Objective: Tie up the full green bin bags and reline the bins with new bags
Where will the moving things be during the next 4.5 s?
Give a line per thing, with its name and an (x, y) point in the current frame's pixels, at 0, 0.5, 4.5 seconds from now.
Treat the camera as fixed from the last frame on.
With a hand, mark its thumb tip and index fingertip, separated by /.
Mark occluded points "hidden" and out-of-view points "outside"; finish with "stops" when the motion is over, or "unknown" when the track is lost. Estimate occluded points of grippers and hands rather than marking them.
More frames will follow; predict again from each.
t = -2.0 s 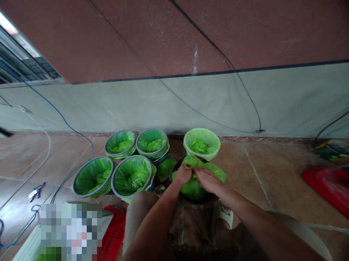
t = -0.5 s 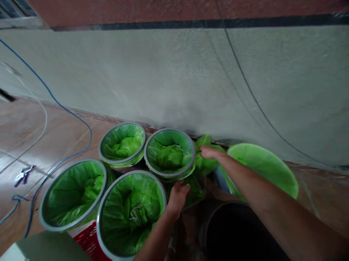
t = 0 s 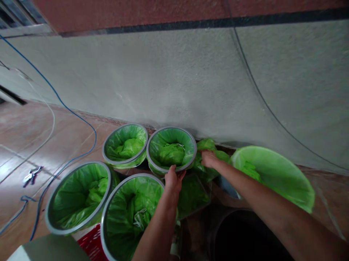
full tied green bin bag: (209, 159) (211, 156) (200, 156)
left hand: (175, 165)/(174, 164) (128, 162)/(130, 164) (134, 214)/(132, 206)
right hand: (202, 162)/(198, 153) (188, 159)/(190, 159) (203, 170)/(202, 162)

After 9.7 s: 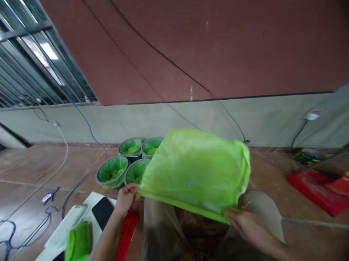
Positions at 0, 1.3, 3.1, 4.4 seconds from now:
empty green bin bag: (196, 173) (173, 168) (155, 212) (188, 169)
left hand: (142, 186)/(139, 186) (164, 187)/(164, 184) (110, 205)/(107, 198) (135, 156)/(134, 160)
right hand: (229, 213)/(232, 223) (138, 161)/(134, 144) (181, 174)/(180, 171) (219, 144)/(218, 147)

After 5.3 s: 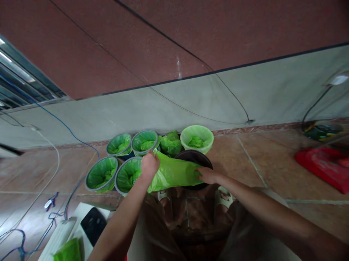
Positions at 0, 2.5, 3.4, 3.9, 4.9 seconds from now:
empty green bin bag: (173, 173) (199, 178) (195, 175) (196, 173) (195, 170)
right hand: (200, 178)/(196, 172) (210, 158)/(212, 162) (199, 155)/(198, 159) (208, 158)/(208, 159) (209, 158)/(209, 159)

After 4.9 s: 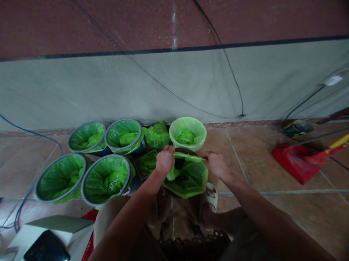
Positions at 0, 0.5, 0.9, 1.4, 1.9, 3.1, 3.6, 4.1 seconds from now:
empty green bin bag: (187, 175) (187, 178) (189, 176) (190, 177) (191, 177) (193, 173) (191, 171) (193, 166)
left hand: (170, 154)/(174, 153) (173, 157)/(177, 156) (168, 158)/(172, 155) (172, 158)/(175, 157) (180, 157)/(183, 157) (175, 157)/(175, 157) stops
right hand: (203, 160)/(202, 162) (194, 162)/(192, 154) (203, 156)/(201, 157) (191, 162)/(189, 158) (198, 155)/(194, 155) unknown

